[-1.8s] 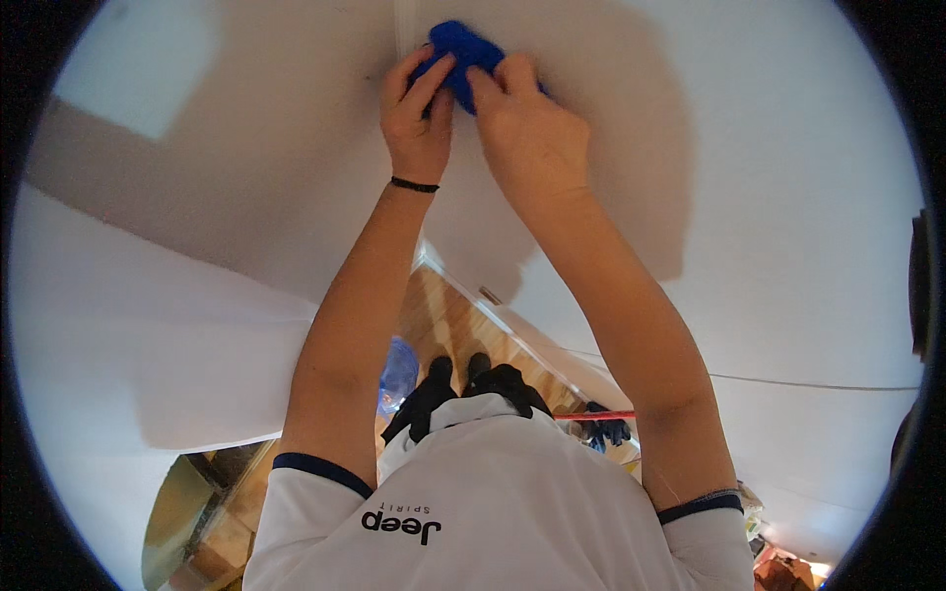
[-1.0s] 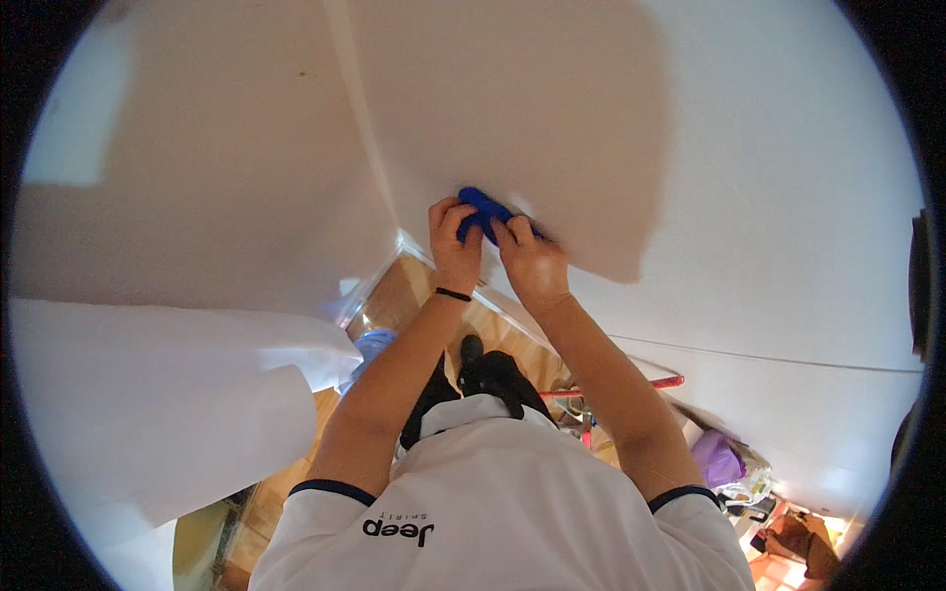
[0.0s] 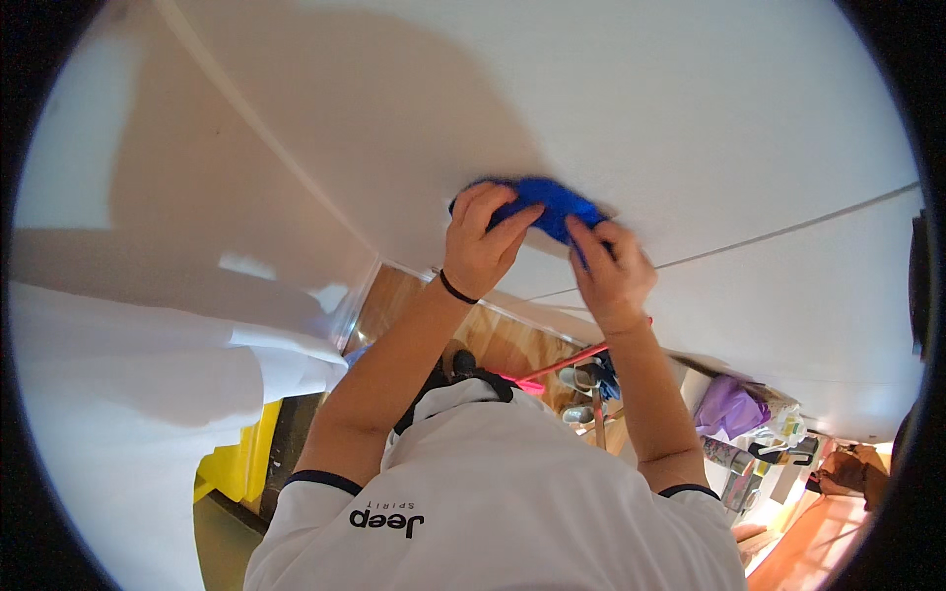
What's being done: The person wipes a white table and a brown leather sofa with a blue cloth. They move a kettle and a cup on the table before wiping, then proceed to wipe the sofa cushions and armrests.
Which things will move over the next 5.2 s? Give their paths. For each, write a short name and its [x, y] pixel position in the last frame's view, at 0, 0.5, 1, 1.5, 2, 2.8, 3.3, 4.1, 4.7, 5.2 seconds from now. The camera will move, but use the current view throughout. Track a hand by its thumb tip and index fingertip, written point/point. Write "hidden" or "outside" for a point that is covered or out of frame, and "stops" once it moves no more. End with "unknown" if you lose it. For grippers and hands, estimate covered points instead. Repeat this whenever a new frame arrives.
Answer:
blue cloth: [544, 204] [528, 98] [447, 7] outside [688, 32] [674, 184] [735, 197] [707, 135] [634, 32] outside
left hand: [517, 226]/[535, 209] [485, 137]/[510, 110] [396, 70]/[412, 29] [439, 20]/outside [582, 53]/[646, 29] [612, 200]/[650, 193] [678, 201]/[727, 206] [666, 149]/[707, 144] [589, 49]/[629, 25] outside
right hand: [571, 249]/[565, 225] [550, 171]/[553, 139] [486, 85]/[487, 54] [612, 21]/outside [727, 120]/[748, 76] [680, 240]/[696, 221] [733, 241]/[755, 226] [713, 194]/[739, 171] [662, 104]/[680, 49] outside

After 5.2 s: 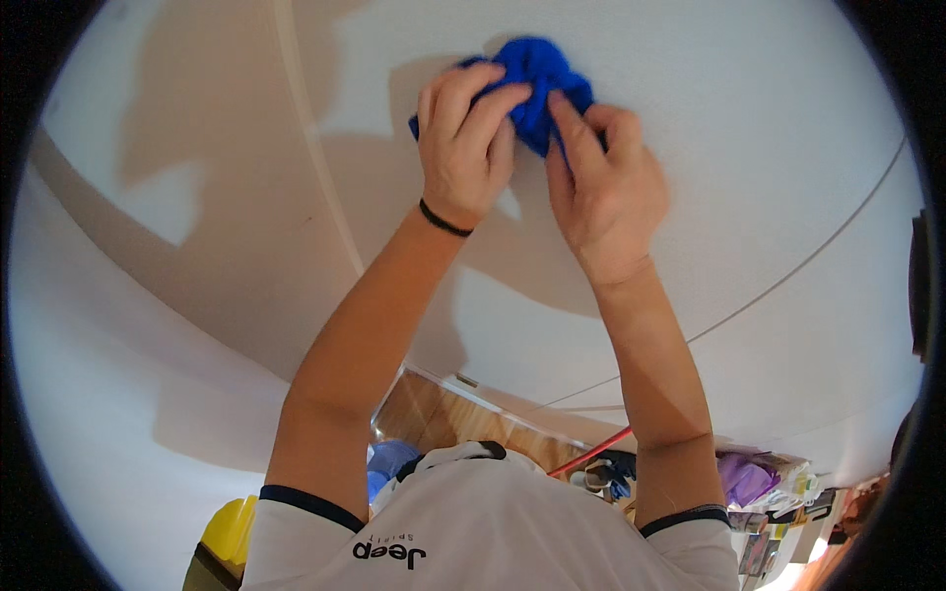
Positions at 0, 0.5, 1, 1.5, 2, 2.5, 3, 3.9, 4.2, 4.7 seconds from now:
blue cloth: [529, 89] [411, 70] [332, 111] [419, 210] [522, 295] [563, 360] [554, 401] [442, 517] [399, 562] outside
left hand: [506, 112]/[527, 91] [382, 79]/[389, 55] [344, 105]/[336, 87] [399, 224]/[400, 209] [500, 317]/[514, 304] [547, 374]/[559, 362] [547, 392]/[546, 388] [427, 516]/[422, 511] [399, 574]/[396, 570] outside
right hand: [565, 138]/[559, 103] [444, 75]/[443, 64] [366, 94]/[374, 88] [444, 230]/[437, 220] [552, 331]/[541, 314] [579, 385]/[576, 376] [560, 410]/[561, 394] [450, 516]/[440, 501] [405, 553]/[389, 546] outside

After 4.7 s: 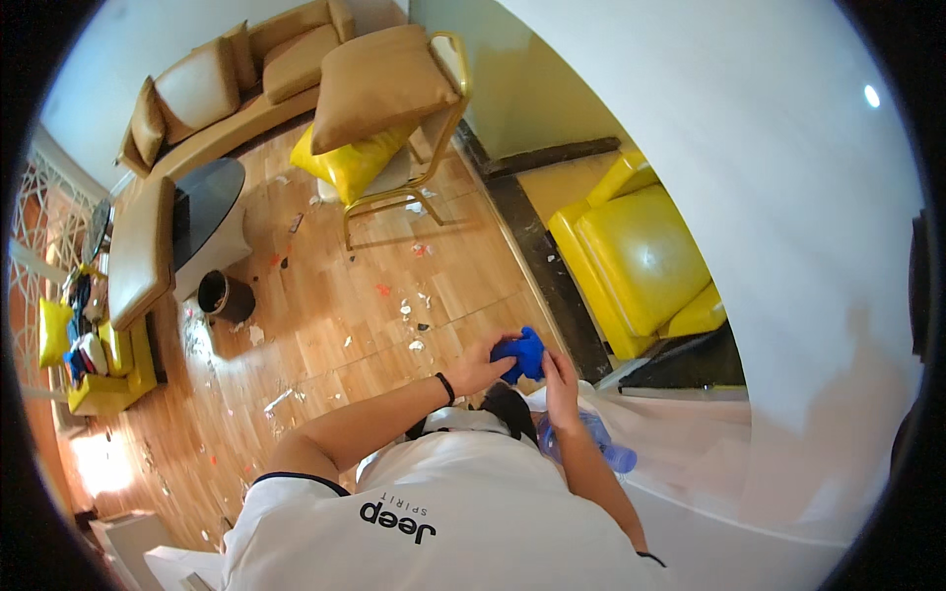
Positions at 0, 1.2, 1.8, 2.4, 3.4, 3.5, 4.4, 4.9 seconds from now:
blue cloth: [520, 355] [302, 199] [258, 145] [270, 79] [273, 86] [275, 91] [246, 53] [219, 53]
left hand: [513, 362]/[519, 334] [294, 210]/[294, 193] [252, 143]/[253, 141] [266, 81]/[263, 77] [277, 124]/[285, 127] [276, 122]/[285, 122] [225, 53]/[216, 50] [228, 60]/[219, 56]
right hand: [539, 357]/[538, 351] [294, 193]/[309, 198] [260, 135]/[270, 143] [268, 78]/[277, 87] [272, 90]/[270, 90] [274, 94]/[272, 95] [245, 53]/[246, 51] [218, 54]/[214, 54]

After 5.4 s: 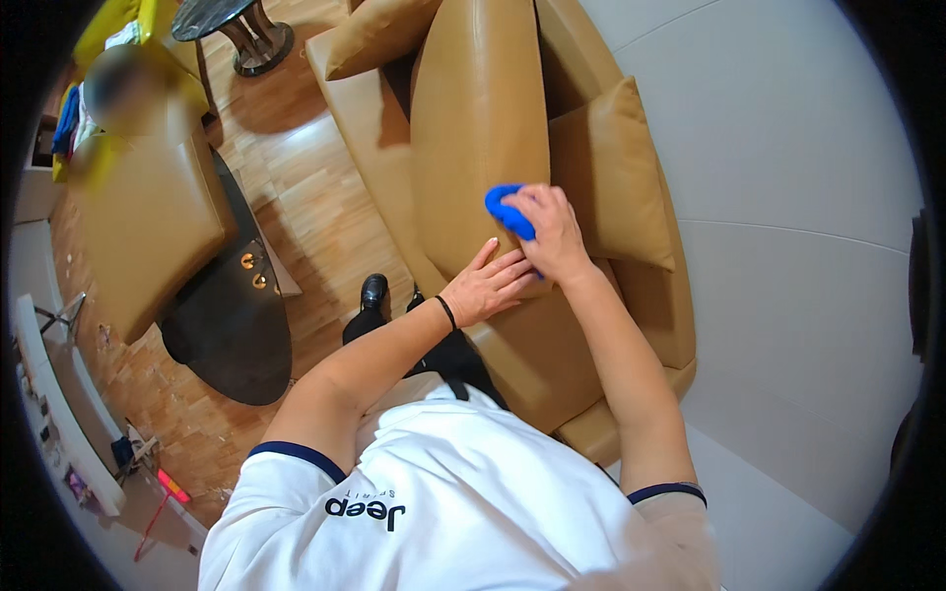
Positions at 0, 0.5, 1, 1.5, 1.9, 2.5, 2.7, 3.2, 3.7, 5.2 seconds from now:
blue cloth: [510, 213] [478, 197] [487, 190] [488, 152] [498, 83] [455, 118] [446, 148] [448, 98] [454, 57] [489, 126]
brown leather seat cushion: [477, 145] [472, 136] [454, 143] [454, 137] [474, 142] [478, 147] [484, 142] [482, 146] [480, 147] [466, 141]
left hand: [514, 303]/[533, 273] [499, 305]/[515, 275] [491, 294]/[503, 265] [494, 276]/[508, 251] [517, 250]/[533, 229] [515, 251]/[532, 230] [516, 254]/[531, 233] [506, 254]/[525, 230] [490, 188]/[498, 147] [477, 191]/[447, 134]
right hand: [520, 222]/[508, 202] [481, 215]/[466, 196] [497, 203]/[488, 181] [497, 160]/[489, 139] [501, 96]/[493, 73] [463, 130]/[452, 111] [462, 144]/[443, 128] [465, 102]/[444, 86] [457, 61]/[453, 43] [489, 131]/[486, 106]

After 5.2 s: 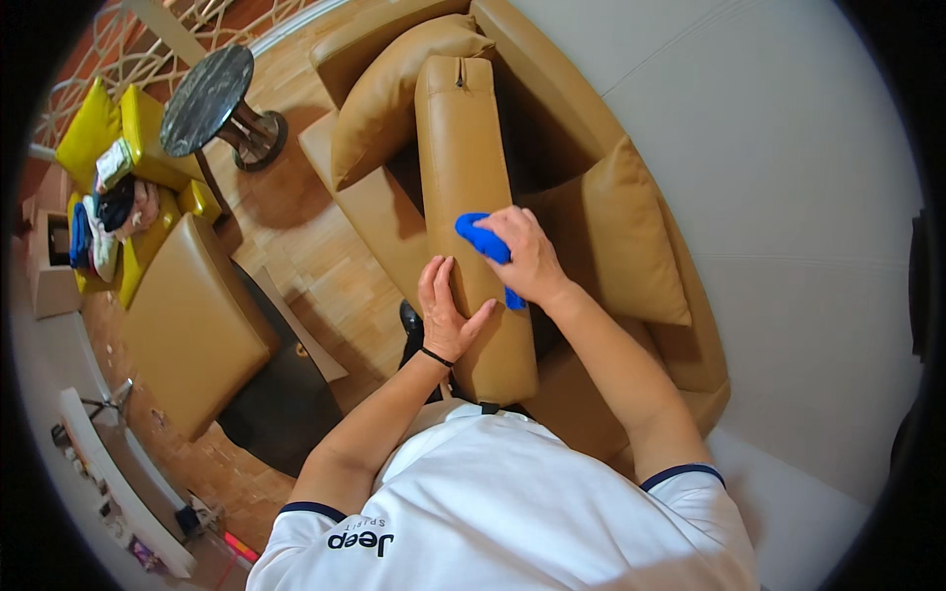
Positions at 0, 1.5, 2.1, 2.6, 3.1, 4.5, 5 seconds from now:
blue cloth: [486, 245] [568, 424] [649, 453] [644, 438] [707, 457] [684, 389] [635, 470]
brown leather seat cushion: [471, 225] [582, 314] [633, 395] [621, 396] [648, 423] [628, 414] [583, 401]
left hand: [489, 301]/[450, 257] [659, 207]/[648, 165] [669, 410]/[693, 389] [675, 418]/[697, 403] [704, 440]/[732, 427] [641, 403]/[662, 380] [588, 241]/[570, 229]
right hand: [488, 248]/[480, 227] [568, 418]/[583, 411] [657, 445]/[670, 439] [654, 428]/[659, 421] [705, 450]/[715, 444] [667, 393]/[680, 367] [632, 480]/[635, 467]

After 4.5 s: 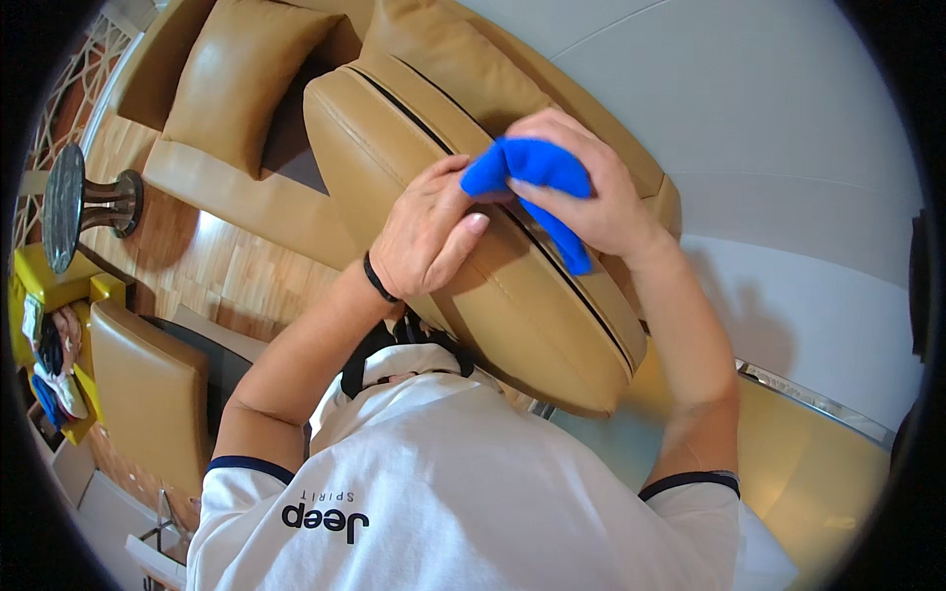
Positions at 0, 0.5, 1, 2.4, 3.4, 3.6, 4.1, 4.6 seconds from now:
blue cloth: [538, 176] [533, 318] [580, 346] [732, 369] [688, 299] [681, 315] [606, 290] [643, 250]
brown leather seat cushion: [473, 244] [455, 258] [513, 304] [615, 413] [571, 354] [572, 356] [578, 296] [575, 282]
left hand: [482, 221]/[503, 179] [343, 82]/[338, 86] [447, 129]/[421, 114] [649, 380]/[675, 311] [639, 346]/[656, 275] [645, 336]/[657, 271] [621, 197]/[601, 154] [594, 165]/[580, 131]
right hand: [515, 191]/[508, 147] [543, 334]/[522, 315] [584, 365]/[577, 350] [723, 370]/[744, 343] [678, 306]/[691, 300] [670, 321]/[684, 312] [596, 289]/[619, 278] [632, 246]/[657, 238]

